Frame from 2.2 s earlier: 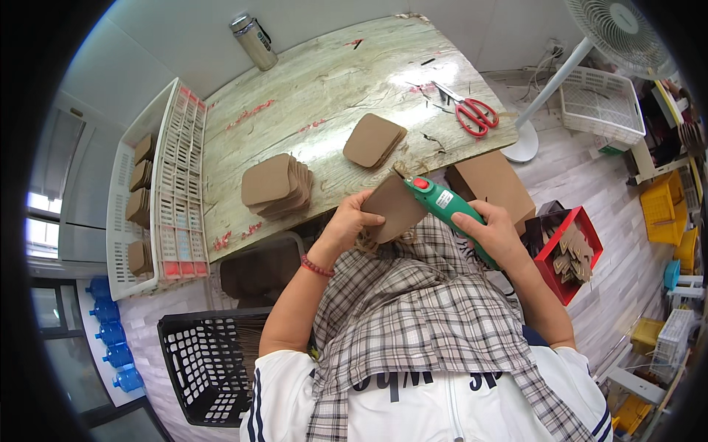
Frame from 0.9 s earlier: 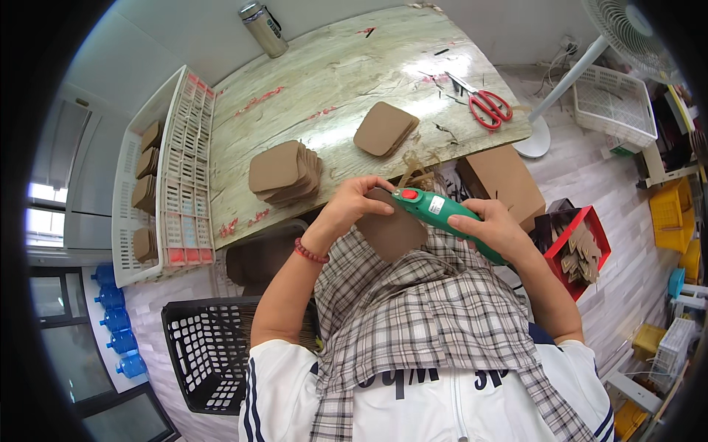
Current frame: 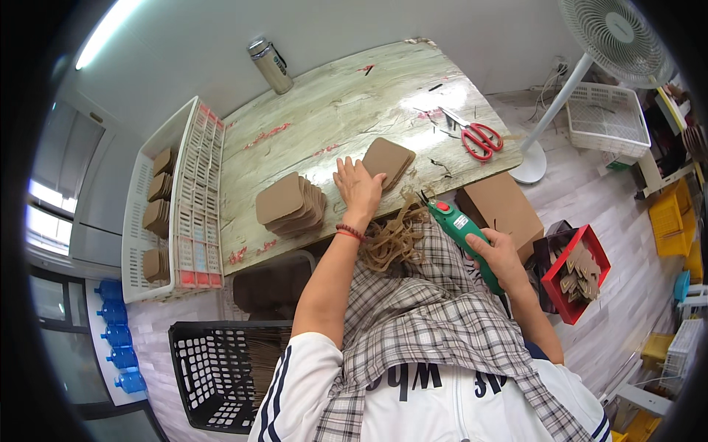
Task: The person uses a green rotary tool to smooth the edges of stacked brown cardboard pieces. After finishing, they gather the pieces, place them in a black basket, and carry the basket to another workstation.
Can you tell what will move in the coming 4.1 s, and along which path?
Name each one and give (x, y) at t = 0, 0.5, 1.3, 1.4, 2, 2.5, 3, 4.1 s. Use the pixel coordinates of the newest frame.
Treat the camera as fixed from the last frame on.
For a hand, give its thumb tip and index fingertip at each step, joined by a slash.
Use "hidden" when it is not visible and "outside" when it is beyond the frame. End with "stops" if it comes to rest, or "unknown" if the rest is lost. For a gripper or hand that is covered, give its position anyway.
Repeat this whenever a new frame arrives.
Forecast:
green electric cutting tool: (461, 230) (462, 219) (462, 203) (465, 198) (482, 220) (468, 228) (465, 239) (444, 223)
brown cardboard piece: (386, 161) (377, 155) (405, 168) (411, 171) (408, 192) (415, 223) (385, 224) (363, 236)
left hand: (383, 175)/(358, 161) (381, 167)/(372, 161) (413, 183)/(402, 167) (418, 187)/(409, 172) (398, 204)/(400, 181) (402, 233)/(409, 214) (375, 211)/(371, 203) (354, 222)/(351, 190)
right hand: (469, 237)/(468, 245) (466, 227)/(466, 235) (467, 211)/(463, 219) (470, 204)/(466, 215) (492, 229)/(488, 236) (475, 238)/(478, 245) (475, 245)/(474, 252) (453, 233)/(454, 238)

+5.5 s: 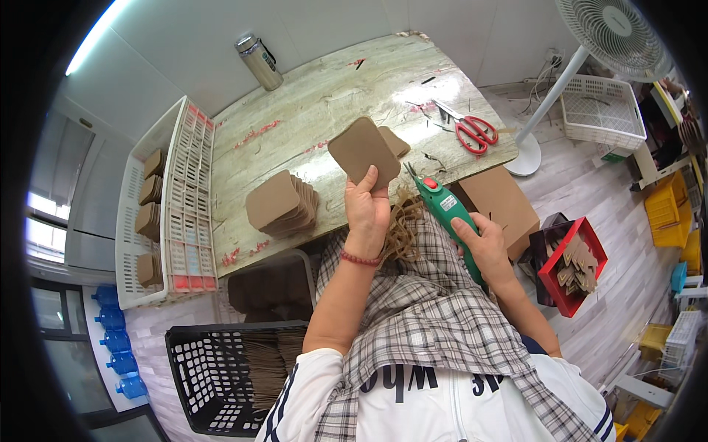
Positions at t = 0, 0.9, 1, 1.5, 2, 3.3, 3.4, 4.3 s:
green electric cutting tool: (449, 212) (455, 195) (455, 195) (452, 200) (452, 200) (466, 204) (469, 206) (461, 223)
brown cardboard piece: (364, 154) (396, 175) (396, 176) (396, 177) (399, 178) (401, 188) (400, 190) (405, 219)
left hand: (372, 167)/(363, 154) (403, 190)/(395, 174) (402, 192)/(393, 176) (403, 191)/(395, 175) (407, 193)/(398, 179) (405, 203)/(399, 185) (401, 204)/(396, 185) (395, 231)/(400, 212)
right hand: (455, 222)/(454, 227) (461, 205)/(458, 212) (462, 205)/(459, 212) (459, 209)/(455, 217) (459, 210)/(455, 217) (474, 211)/(469, 220) (479, 214)/(474, 223) (468, 232)/(470, 239)

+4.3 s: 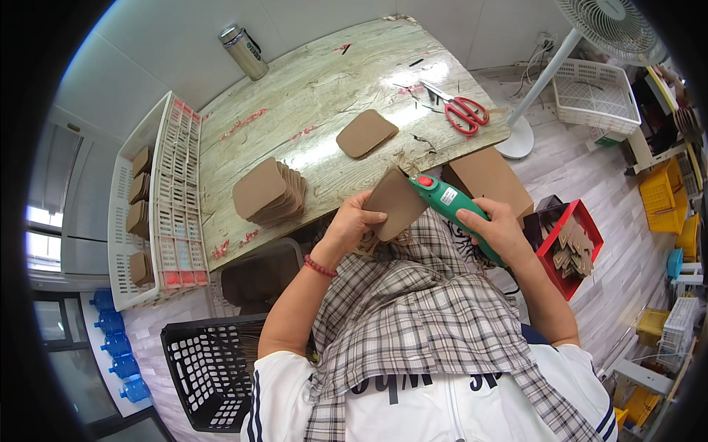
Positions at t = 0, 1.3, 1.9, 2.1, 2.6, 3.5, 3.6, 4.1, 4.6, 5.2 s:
green electric cutting tool: (452, 204) (441, 226) (440, 194) (434, 202) (430, 206) (454, 198) (452, 197) (454, 199) (436, 199) (428, 195)
brown cardboard piece: (395, 202) (381, 235) (347, 183) (353, 181) (357, 180) (257, 187) stops
brown cardboard piece: (366, 133) (366, 133) (366, 133) (366, 133) (366, 133) (366, 133) (366, 133) (364, 141) (343, 149) (348, 143)
left hand: (385, 215)/(390, 196) (380, 228)/(381, 214) (344, 191)/(334, 183) (357, 188)/(345, 173) (361, 184)/(350, 170) (284, 149)/(279, 137) (340, 144)/(331, 127) (365, 152)/(341, 143) (352, 154)/(344, 147) (359, 154)/(348, 145)
right hand: (460, 213)/(462, 221) (448, 235)/(451, 237) (446, 203)/(445, 211) (440, 214)/(441, 218) (436, 217)/(437, 221) (462, 205)/(458, 211) (461, 205)/(457, 210) (461, 206)/(458, 213) (443, 208)/(441, 213) (433, 205)/(433, 211)

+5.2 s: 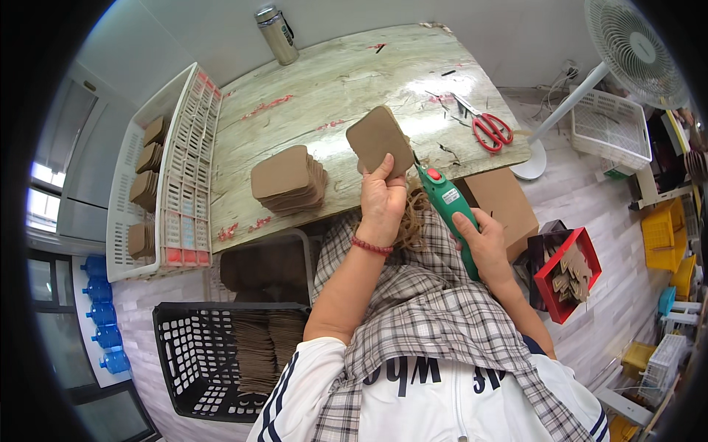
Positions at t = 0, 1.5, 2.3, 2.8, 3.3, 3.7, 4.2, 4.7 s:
green electric cutting tool: (451, 206) (469, 225) (463, 237) (455, 242) (454, 238) (471, 210) (459, 213) (461, 210)
brown cardboard piece: (381, 143) (404, 204) (379, 219) (395, 240) (394, 243) (377, 170) (380, 160) (393, 167)
left hand: (387, 155)/(376, 144) (395, 216)/(399, 195) (370, 203)/(368, 196) (393, 226)/(394, 214) (396, 234)/(408, 200) (373, 176)/(370, 166) (389, 168)/(380, 155) (406, 178)/(397, 160)
right hand: (456, 216)/(453, 221) (475, 237)/(477, 238) (473, 247)/(471, 251) (463, 251)/(463, 252) (461, 245)/(461, 249) (475, 219)/(471, 226) (464, 224)/(461, 230) (465, 219)/(464, 227)

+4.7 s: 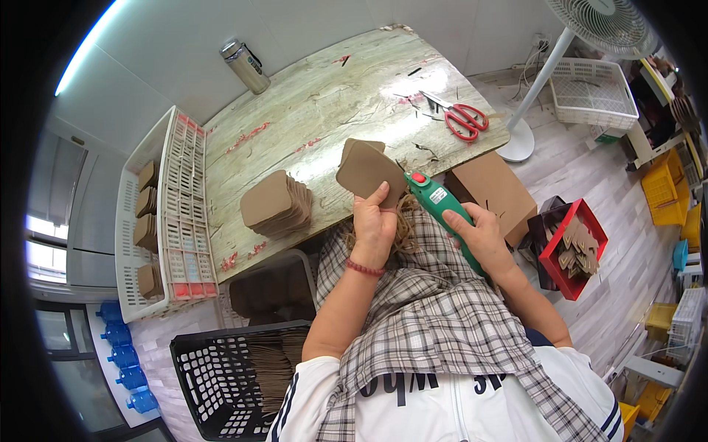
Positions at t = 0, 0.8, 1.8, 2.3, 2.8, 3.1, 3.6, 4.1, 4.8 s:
green electric cutting tool: (441, 206) (450, 208) (440, 206) (436, 201) (442, 190) (450, 186) (460, 208) (448, 212) (449, 229)
brown cardboard piece: (371, 176) (263, 194) stops
brown cardboard piece: (366, 147) (366, 147) (347, 160) (357, 155) (383, 167) (390, 176) (384, 191) (398, 220) (364, 229)
left hand: (385, 184)/(375, 168) (250, 189)/(248, 173) (357, 165)/(343, 159) (367, 167)/(356, 154) (393, 179)/(382, 167) (399, 188)/(390, 170) (378, 205)/(380, 182) (387, 227)/(393, 208) (358, 214)/(353, 205)
right hand: (446, 214)/(449, 222) (459, 215)/(455, 219) (447, 214)/(449, 223) (443, 210)/(443, 217) (449, 199)/(447, 209) (456, 193)/(453, 202) (468, 217)/(468, 221) (455, 221)/(461, 229) (458, 233)/(461, 240)

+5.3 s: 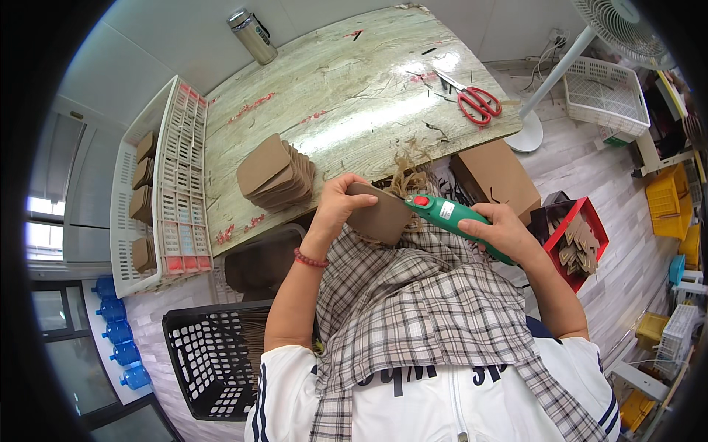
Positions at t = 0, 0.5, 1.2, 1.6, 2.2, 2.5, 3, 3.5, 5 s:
green electric cutting tool: (454, 218) (446, 217) (405, 129) (394, 126) stops
brown cardboard piece: (378, 214) (393, 225) (261, 164) (278, 168) (277, 174) (280, 176) hidden hidden hidden
tall stack of brown cardboard pieces: (275, 175) (275, 175) (275, 175) (279, 179) (275, 179) (276, 179) (271, 156) (284, 160) (286, 155)
left hand: (375, 199)/(371, 189) (391, 216)/(390, 174) (248, 155)/(238, 143) (265, 165)/(262, 166) (263, 173)/(266, 168) (266, 179)/(273, 167) (286, 194)/(252, 143) (296, 193)/(272, 131) (295, 174)/(272, 129)
right hand: (462, 226)/(464, 228) (454, 223)/(457, 227) (399, 139)/(415, 123) (383, 132)/(394, 101) (289, 154)/(313, 153) (293, 168)/(315, 144) (303, 189)/(296, 113) (308, 195)/(298, 122) (303, 184)/(306, 115)

